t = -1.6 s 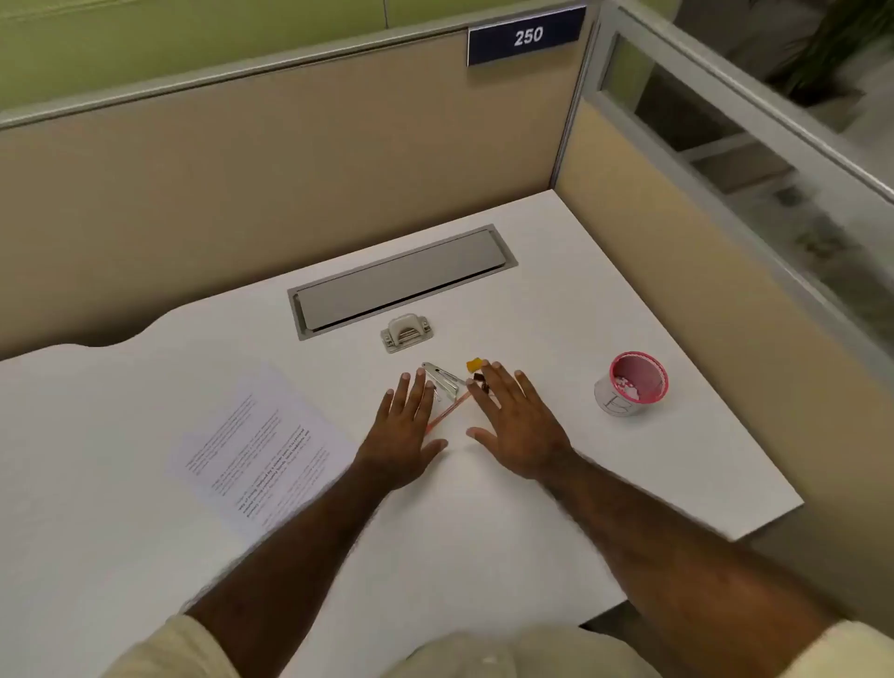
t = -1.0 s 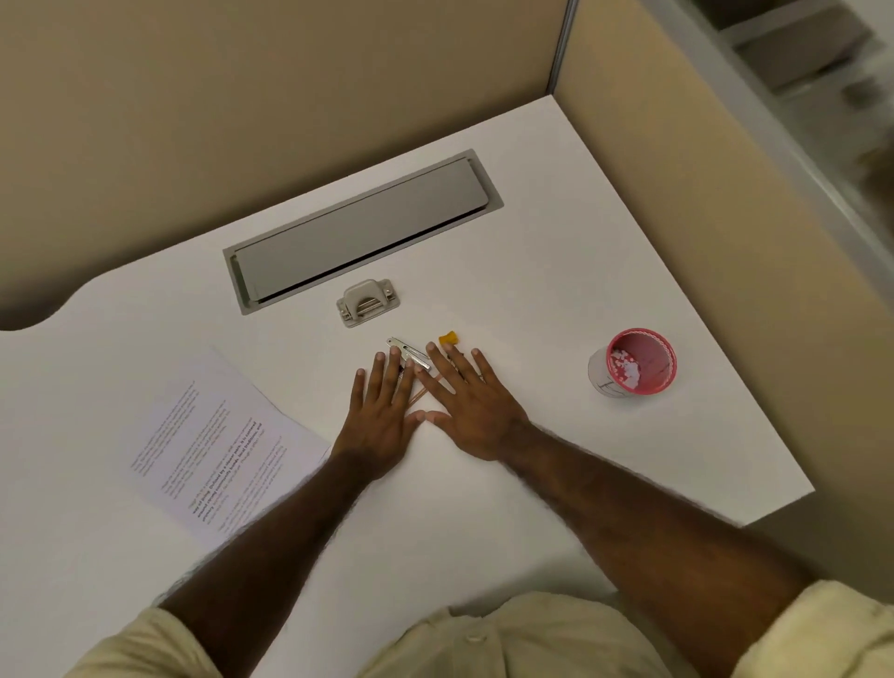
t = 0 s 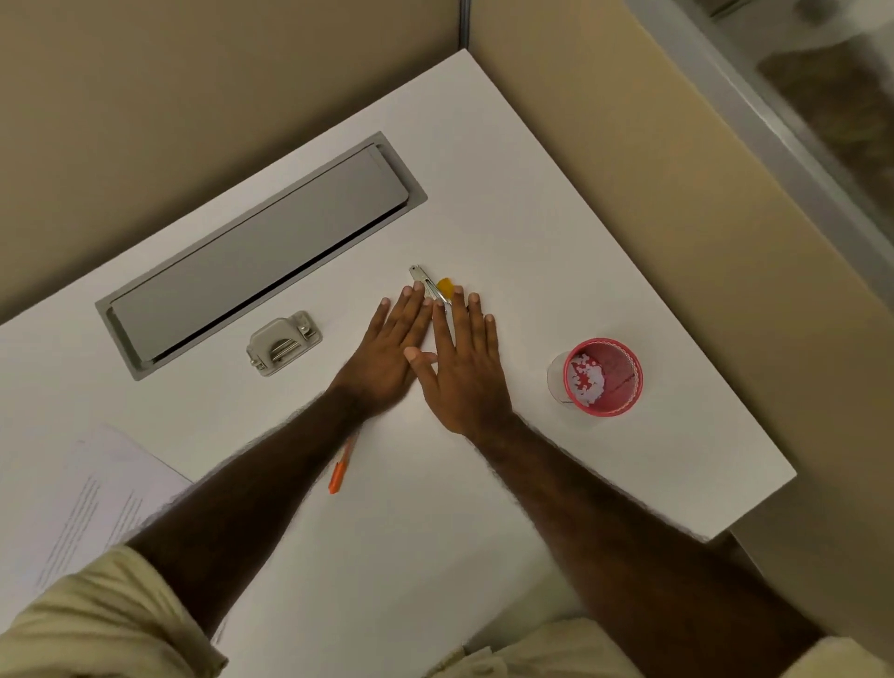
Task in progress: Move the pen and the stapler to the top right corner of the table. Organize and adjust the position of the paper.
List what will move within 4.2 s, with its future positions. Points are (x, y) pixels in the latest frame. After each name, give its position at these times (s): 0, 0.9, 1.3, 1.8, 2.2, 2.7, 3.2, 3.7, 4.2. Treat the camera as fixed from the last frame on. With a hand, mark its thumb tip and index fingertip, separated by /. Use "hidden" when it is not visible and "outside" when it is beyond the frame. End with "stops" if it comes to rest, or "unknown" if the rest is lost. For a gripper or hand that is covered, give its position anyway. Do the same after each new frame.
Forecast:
orange pen: (345, 459) (339, 464) (368, 403) (424, 331) (445, 314) (463, 269) (471, 247) (455, 244) (455, 244)
silver stapler: (427, 284) (426, 291) (426, 291) (433, 278) (446, 286) (462, 245) (468, 220) stops
yellow binder clip: (446, 287) (444, 286) (444, 286) (451, 271) (451, 270) (467, 231) (478, 209) stops
black binder clip: hidden (471, 311) (471, 311) (473, 304) (474, 298) (490, 247) (503, 226) stops
small black binder clip: hidden hidden (384, 358) (440, 315) (435, 299) (440, 276) (444, 254) (449, 232) (449, 232)
left hand: (432, 345)/(427, 297) (333, 503)/(323, 464) (338, 445)/(347, 403) (403, 335)/(411, 308) (430, 304)/(432, 280) (444, 269)/(451, 245) (449, 255)/(450, 228) (386, 343)/(378, 315) (256, 525)/(237, 501)
right hand: (412, 349)/(444, 301) (352, 467)/(337, 422) (377, 420)/(380, 371) (449, 358)/(439, 311) (467, 330)/(470, 303) (480, 278)/(486, 257) (482, 263)/(498, 237) (406, 322)/(421, 302) (279, 481)/(286, 442)

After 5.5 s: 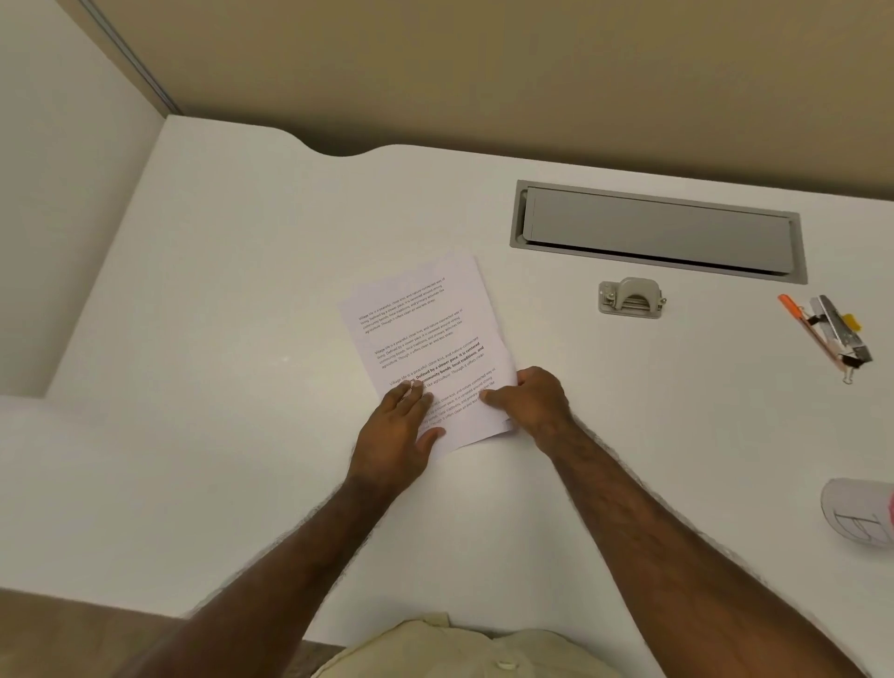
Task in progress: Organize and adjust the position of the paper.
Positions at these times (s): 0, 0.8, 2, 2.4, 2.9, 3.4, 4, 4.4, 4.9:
stack of printed paper: (430, 352) (441, 360) (550, 447) (556, 454) (568, 461) (563, 460) (554, 470) (572, 468) (597, 484)
left hand: (439, 427)/(423, 393) (442, 424)/(427, 389) (440, 431)/(452, 429) (450, 428)/(452, 441) (459, 422)/(456, 450) (461, 419)/(460, 434) (466, 429)/(460, 433) (455, 480)/(463, 469) (489, 502)/(487, 480)
right hand: (478, 393)/(503, 396) (509, 391)/(505, 384) (584, 463)/(582, 456) (609, 470)/(600, 458) (597, 491)/(599, 470) (584, 480)/(593, 471) (586, 502)/(583, 498) (571, 503)/(566, 491) (615, 471)/(602, 469)

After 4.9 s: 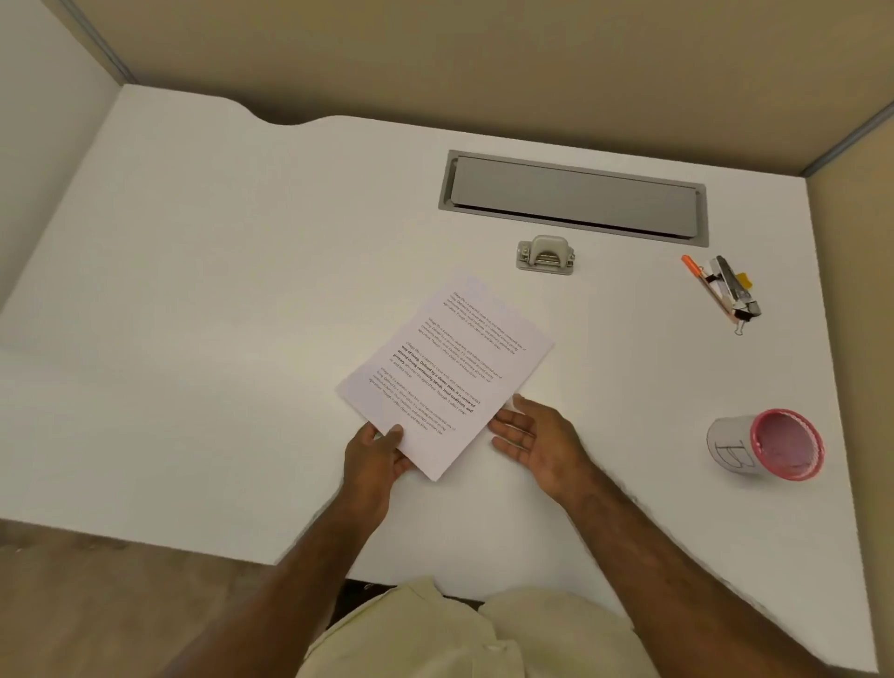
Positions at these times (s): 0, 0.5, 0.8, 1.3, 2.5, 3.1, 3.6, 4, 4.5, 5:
stack of printed paper: (448, 373) (456, 387) (458, 387) (453, 392) (490, 392) (502, 413) (509, 409) (519, 410) stops
left hand: (398, 432)/(400, 414) (391, 440)/(393, 424) (389, 435)/(395, 423) (388, 428)/(392, 417) (408, 408)/(416, 408) (445, 377)/(453, 392) (448, 391)/(454, 405) (456, 401)/(465, 411) (452, 396)/(460, 409) (448, 398)/(452, 413)
right hand: (512, 402)/(504, 403) (551, 357)/(549, 352) (550, 366)/(551, 357) (549, 370)/(549, 363) (528, 414)/(524, 400) (550, 417)/(540, 410) (572, 410)/(590, 395) (567, 423)/(587, 393) (568, 424)/(563, 422) (570, 427)/(563, 423)

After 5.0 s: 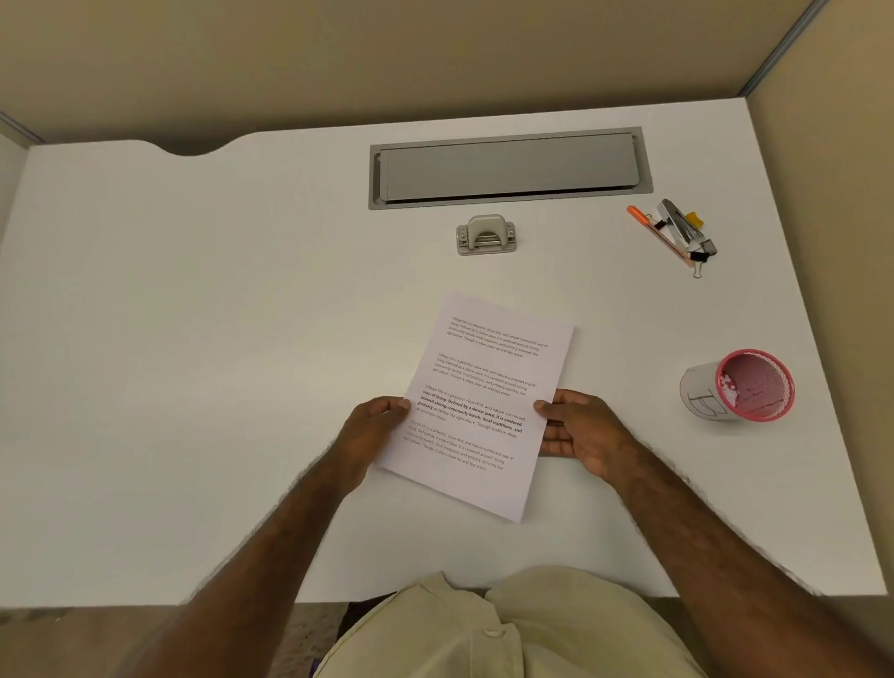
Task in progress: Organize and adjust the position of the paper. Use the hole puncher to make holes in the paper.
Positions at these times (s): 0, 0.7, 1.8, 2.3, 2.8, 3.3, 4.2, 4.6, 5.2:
stack of printed paper: (479, 403) (492, 387) (512, 340) (507, 311) (504, 303) (494, 295) (496, 294) (494, 296) (506, 317)
left hand: (407, 403)/(416, 417) (381, 407)/(392, 409) (377, 305)/(388, 311) (446, 214)/(458, 203) (447, 228)/(465, 215) (443, 231)/(467, 217) (480, 260)/(497, 218) stops
right hand: (535, 409)/(529, 405) (544, 409)/(539, 406) (548, 387)/(546, 377) (528, 361)/(529, 357) (517, 352)/(519, 347) (499, 342)/(504, 337) (500, 341)/(504, 338) (498, 348)/(497, 347) (514, 367)/(516, 363)

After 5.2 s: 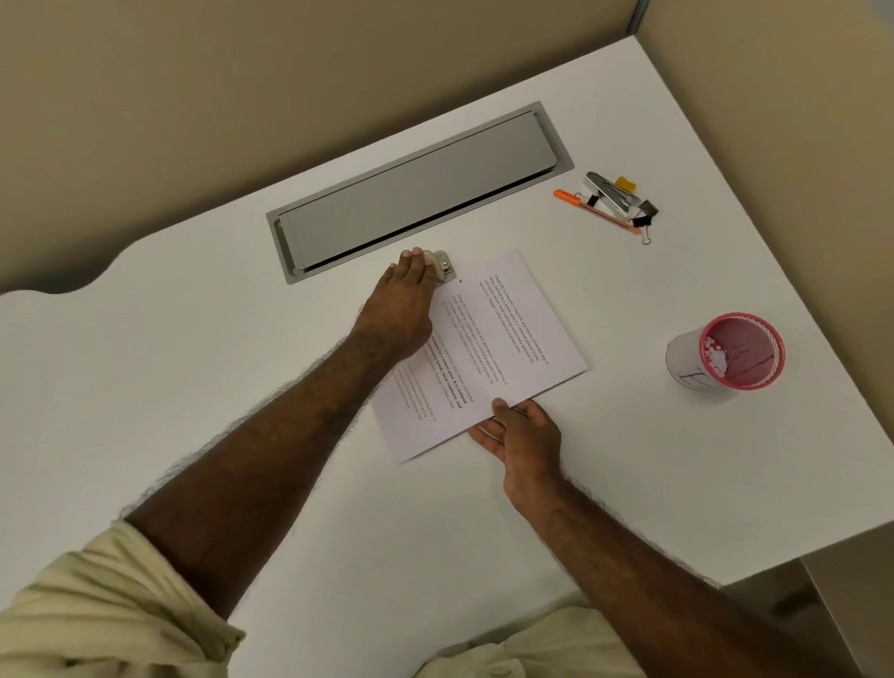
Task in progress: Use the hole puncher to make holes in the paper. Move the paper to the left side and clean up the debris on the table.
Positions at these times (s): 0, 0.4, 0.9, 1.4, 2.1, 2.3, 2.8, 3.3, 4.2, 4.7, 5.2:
stack of printed paper: (469, 355) (484, 370) (482, 391) (508, 349) (502, 400) (497, 404) (473, 396) (462, 390) (451, 365) (338, 349) (285, 416)
left hand: (419, 308)/(424, 252) (396, 297)/(394, 274) (413, 339)/(418, 337) (408, 369)/(415, 366) (412, 451)/(414, 440) (416, 462)/(417, 456) (393, 459)/(393, 452) (382, 458)/(380, 454) (364, 445)/(363, 433) (251, 434)/(244, 419) (215, 476)/(211, 467)
right hand: (494, 406)/(495, 399) (520, 420)/(518, 415) (544, 433)/(539, 432) (581, 383)/(575, 382) (591, 418)/(581, 394) (579, 423)/(572, 398) (541, 407)/(548, 385) (509, 400)/(519, 380) (522, 387)/(517, 368) (438, 371)/(429, 361) (361, 419)/(352, 407)

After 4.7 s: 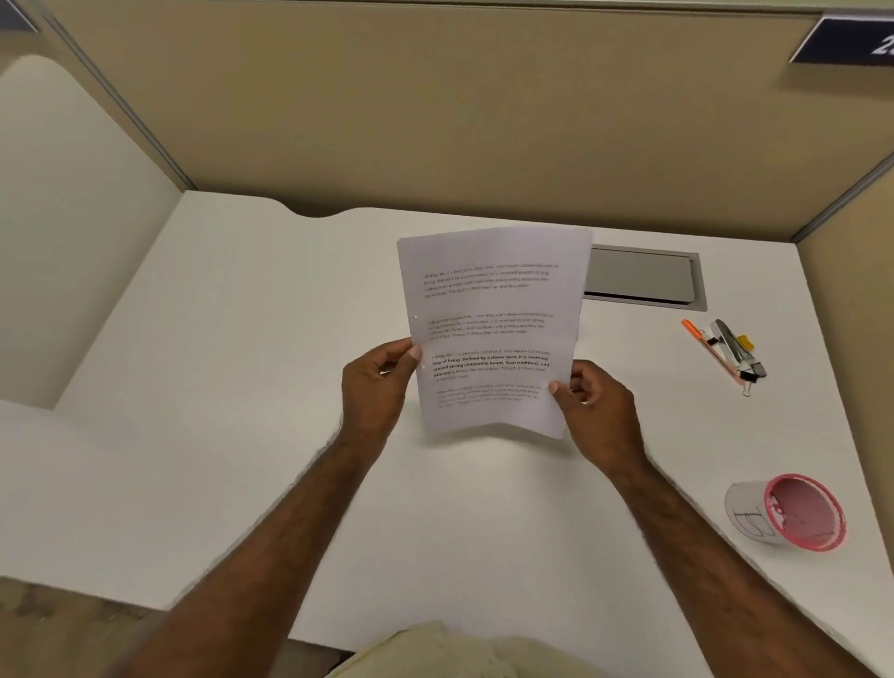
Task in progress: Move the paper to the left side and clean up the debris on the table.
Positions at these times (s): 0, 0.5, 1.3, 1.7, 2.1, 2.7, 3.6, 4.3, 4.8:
stack of printed paper: (493, 333) (411, 365) (381, 378) stops
left hand: (414, 352)/(415, 341) (348, 376)/(345, 370) (324, 383)/(323, 381) (320, 380)/(321, 384) (328, 408)/(325, 411) (480, 544)/(469, 490) (482, 566)/(471, 513) (470, 531)/(458, 482) (473, 531)/(459, 481)
right hand: (555, 385)/(554, 374) (468, 395)/(466, 384) (428, 394)/(432, 385) (437, 391)/(447, 386) (511, 420)/(519, 405) (586, 497)/(638, 466) (549, 615)/(534, 555) (539, 544)/(529, 493) (497, 507)/(496, 462)

